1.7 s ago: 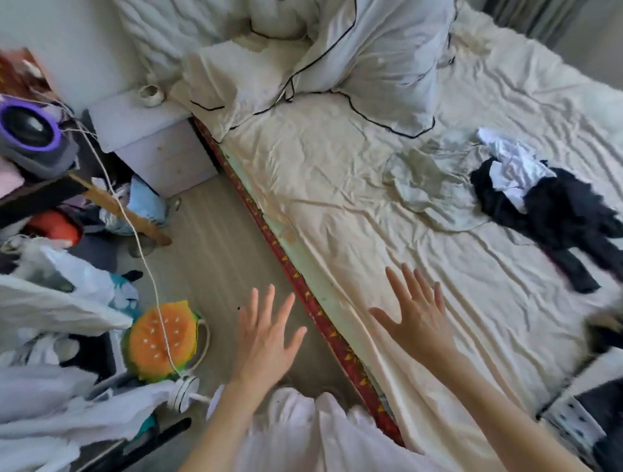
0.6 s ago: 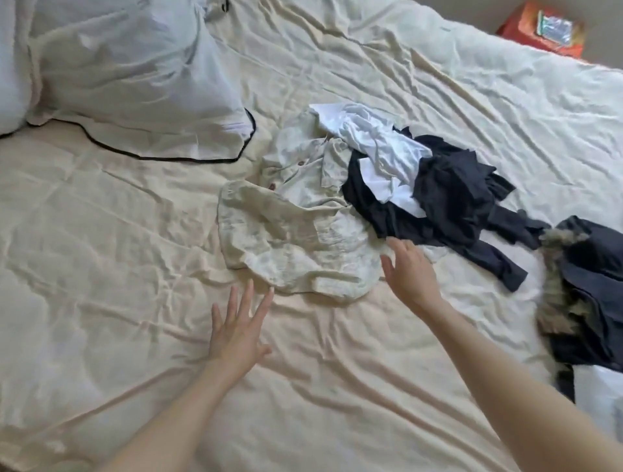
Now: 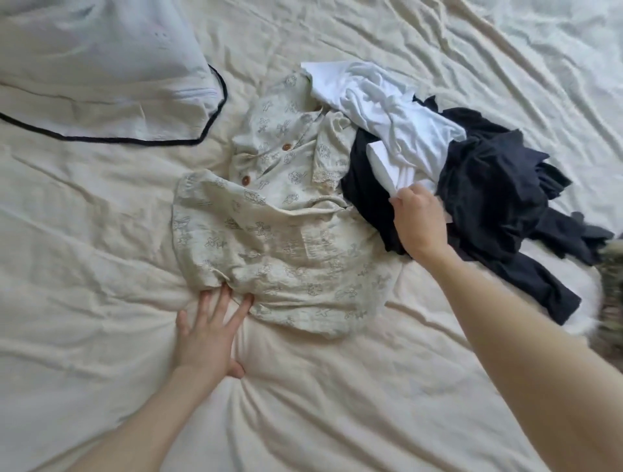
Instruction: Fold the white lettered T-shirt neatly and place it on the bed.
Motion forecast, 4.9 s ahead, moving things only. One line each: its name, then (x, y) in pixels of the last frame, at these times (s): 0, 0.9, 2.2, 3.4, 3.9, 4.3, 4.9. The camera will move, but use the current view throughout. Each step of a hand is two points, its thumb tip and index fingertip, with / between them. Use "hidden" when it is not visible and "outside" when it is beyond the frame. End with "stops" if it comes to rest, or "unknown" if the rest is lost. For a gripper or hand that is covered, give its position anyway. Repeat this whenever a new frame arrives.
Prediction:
white T-shirt with pink lettering: (391, 122) hidden hidden outside outside hidden hidden
left hand: (248, 367)/(245, 288) outside unknown

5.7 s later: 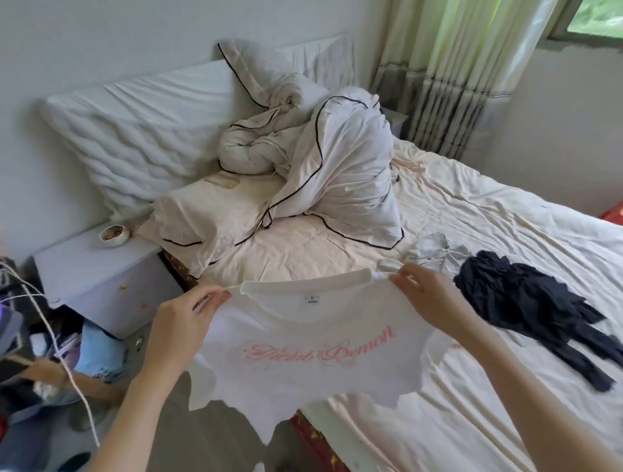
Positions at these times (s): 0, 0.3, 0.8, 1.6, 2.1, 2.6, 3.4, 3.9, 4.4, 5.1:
white T-shirt with pink lettering: (313, 360) (316, 353) (298, 282) (301, 286) (300, 278) (299, 278) (299, 281) (301, 287) stops
left hand: (224, 299)/(225, 298) (239, 282)/(240, 283) (261, 237)/(257, 239) (270, 243)/(265, 245) (256, 251)/(257, 254) (244, 258)/(243, 259) (238, 262)/(237, 266) (234, 269)/(230, 273) (305, 287)/(298, 263) (305, 292)/(299, 269)
right hand: (390, 274)/(396, 284) (376, 254)/(380, 261) (336, 228)/(339, 234) (326, 238)/(331, 243) (283, 270)/(284, 259) (272, 283)/(274, 270) (261, 294)/(258, 278) (289, 301)/(284, 285) (346, 271)/(349, 269) (354, 243)/(356, 247)

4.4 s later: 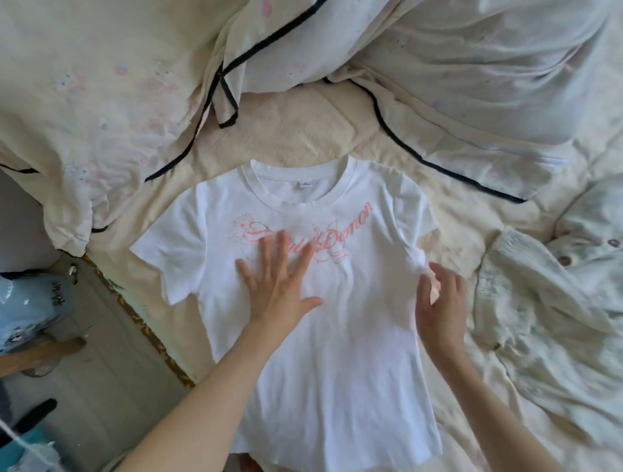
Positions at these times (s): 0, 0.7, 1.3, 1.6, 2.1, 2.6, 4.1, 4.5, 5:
white T-shirt with pink lettering: (316, 311) (316, 304) (318, 308) (317, 308) (320, 315) (327, 306) (317, 309) (313, 309) (298, 314)
left hand: (322, 298)/(309, 239) (321, 294)/(308, 239) (321, 294)/(308, 238) (322, 292)/(310, 237) (315, 203)/(319, 214) (385, 177)/(381, 174) (320, 260)/(326, 245) (140, 244)/(128, 232) (139, 216)/(139, 219)
right hand: (423, 277)/(428, 266) (457, 201)/(456, 207) (424, 261)/(420, 275) (431, 256)/(439, 252) (391, 314)/(388, 304) (401, 275)/(412, 284) (341, 283)/(346, 245) (212, 301)/(212, 261) (227, 307)/(227, 267)

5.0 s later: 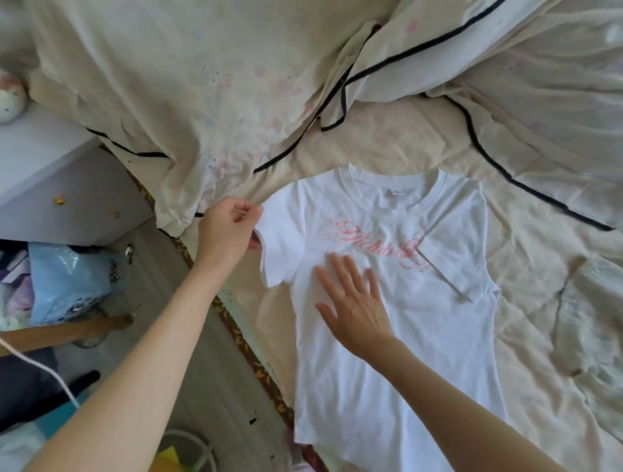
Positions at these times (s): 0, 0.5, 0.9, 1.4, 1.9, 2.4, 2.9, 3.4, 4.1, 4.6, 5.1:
white T-shirt with pink lettering: (394, 313) (396, 313) (391, 306) (389, 305) (391, 308) (394, 335) (409, 379) (428, 453) (417, 346) (402, 295) (399, 293)
left hand: (256, 206)/(256, 208) (303, 252)/(290, 248) (303, 275)/(303, 277) (304, 297)/(295, 292) (307, 380)/(303, 398) (289, 451)/(297, 457) outside outside (282, 302)/(291, 308) (293, 221)/(295, 227) (302, 294)/(297, 292)
right hand: (317, 300)/(318, 262) (374, 277)/(374, 247) (302, 234)/(303, 197) (322, 290)/(320, 260) (408, 399)/(406, 362) (500, 466)/(511, 441) outside outside (568, 316)/(567, 317) (514, 231)/(511, 233) (443, 315)/(445, 287)

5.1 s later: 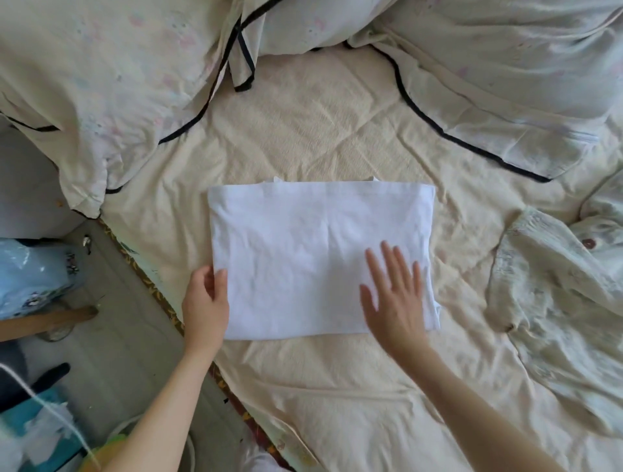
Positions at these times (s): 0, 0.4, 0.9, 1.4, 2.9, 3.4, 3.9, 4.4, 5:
white T-shirt with pink lettering: (323, 260) (324, 262) (388, 255) (385, 260) (426, 320) (437, 353) outside hidden hidden
left hand: (222, 268)/(219, 266) (226, 295)/(222, 298) (389, 269)/(378, 262) (334, 301)/(321, 291) (358, 286)/(348, 283) (363, 308)/(358, 315) outside unknown
right hand: (367, 280)/(371, 251) (332, 323)/(334, 285) (442, 304)/(424, 299) (429, 309)/(427, 313) (493, 313)/(487, 316) (509, 357)/(505, 359) outside unknown

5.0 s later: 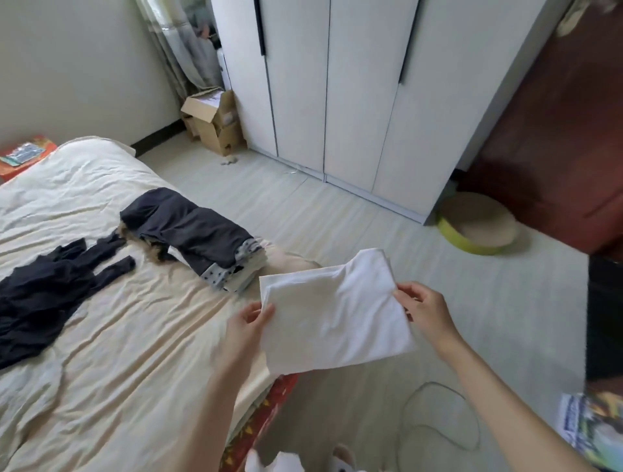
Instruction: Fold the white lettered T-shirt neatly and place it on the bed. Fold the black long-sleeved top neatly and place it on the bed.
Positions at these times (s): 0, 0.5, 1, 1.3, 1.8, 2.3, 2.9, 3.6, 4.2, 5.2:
white T-shirt with pink lettering: (334, 314) (371, 229) (360, 177) (342, 151) (261, 161) (197, 191) (177, 233) (183, 241) (183, 241) hidden
left hand: (271, 306)/(276, 307) (329, 197)/(332, 198) (329, 146)/(332, 148) (321, 129)/(324, 127) (249, 145)/(250, 148) (193, 175)/(197, 180) (173, 205)/(156, 217) (164, 201)/(149, 212) (262, 218)/(260, 237) (408, 419)/outside
right hand: (393, 292)/(391, 292) (417, 192)/(413, 190) (394, 129)/(393, 126) (367, 99)/(365, 98) (262, 104)/(260, 100) (173, 135)/(172, 139) (150, 190)/(140, 195) (146, 187)/(129, 199) (227, 208)/(207, 227) (320, 398)/(276, 439)

